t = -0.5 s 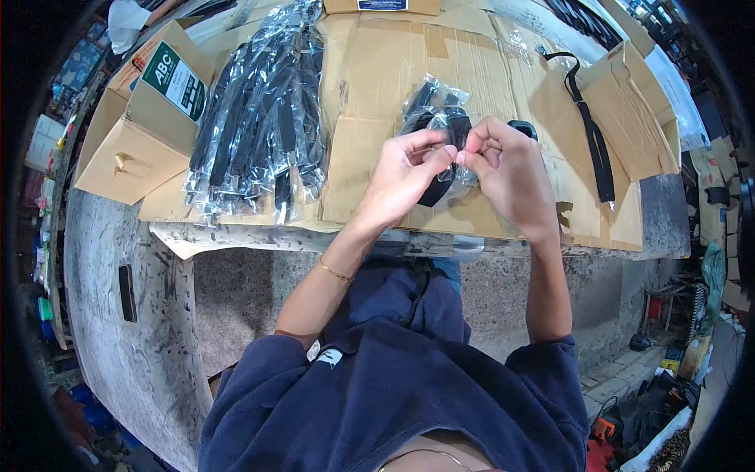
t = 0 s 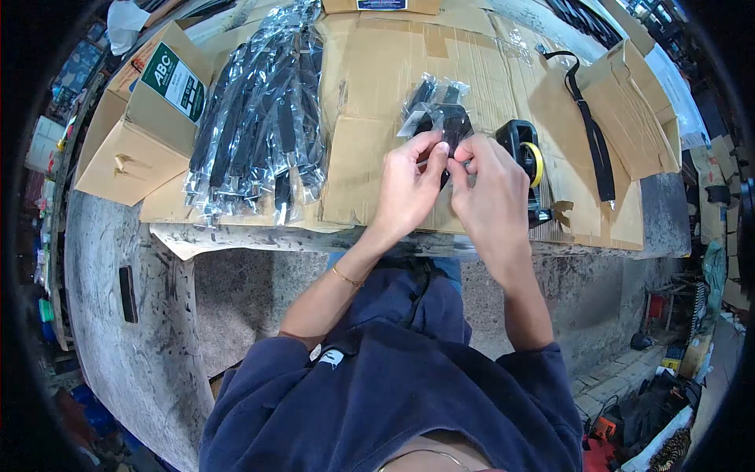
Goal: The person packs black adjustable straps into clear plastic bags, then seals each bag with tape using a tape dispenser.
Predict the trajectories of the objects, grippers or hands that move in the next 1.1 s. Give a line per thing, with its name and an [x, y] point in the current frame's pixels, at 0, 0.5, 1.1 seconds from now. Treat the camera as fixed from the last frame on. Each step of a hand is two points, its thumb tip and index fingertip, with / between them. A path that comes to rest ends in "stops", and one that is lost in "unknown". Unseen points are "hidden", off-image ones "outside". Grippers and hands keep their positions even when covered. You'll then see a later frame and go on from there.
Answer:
left hand: [445, 146]/[446, 139] [441, 145]/[448, 139] [450, 179]/[448, 177]
right hand: [457, 162]/[465, 157] [454, 156]/[476, 115] [473, 99]/[442, 111]

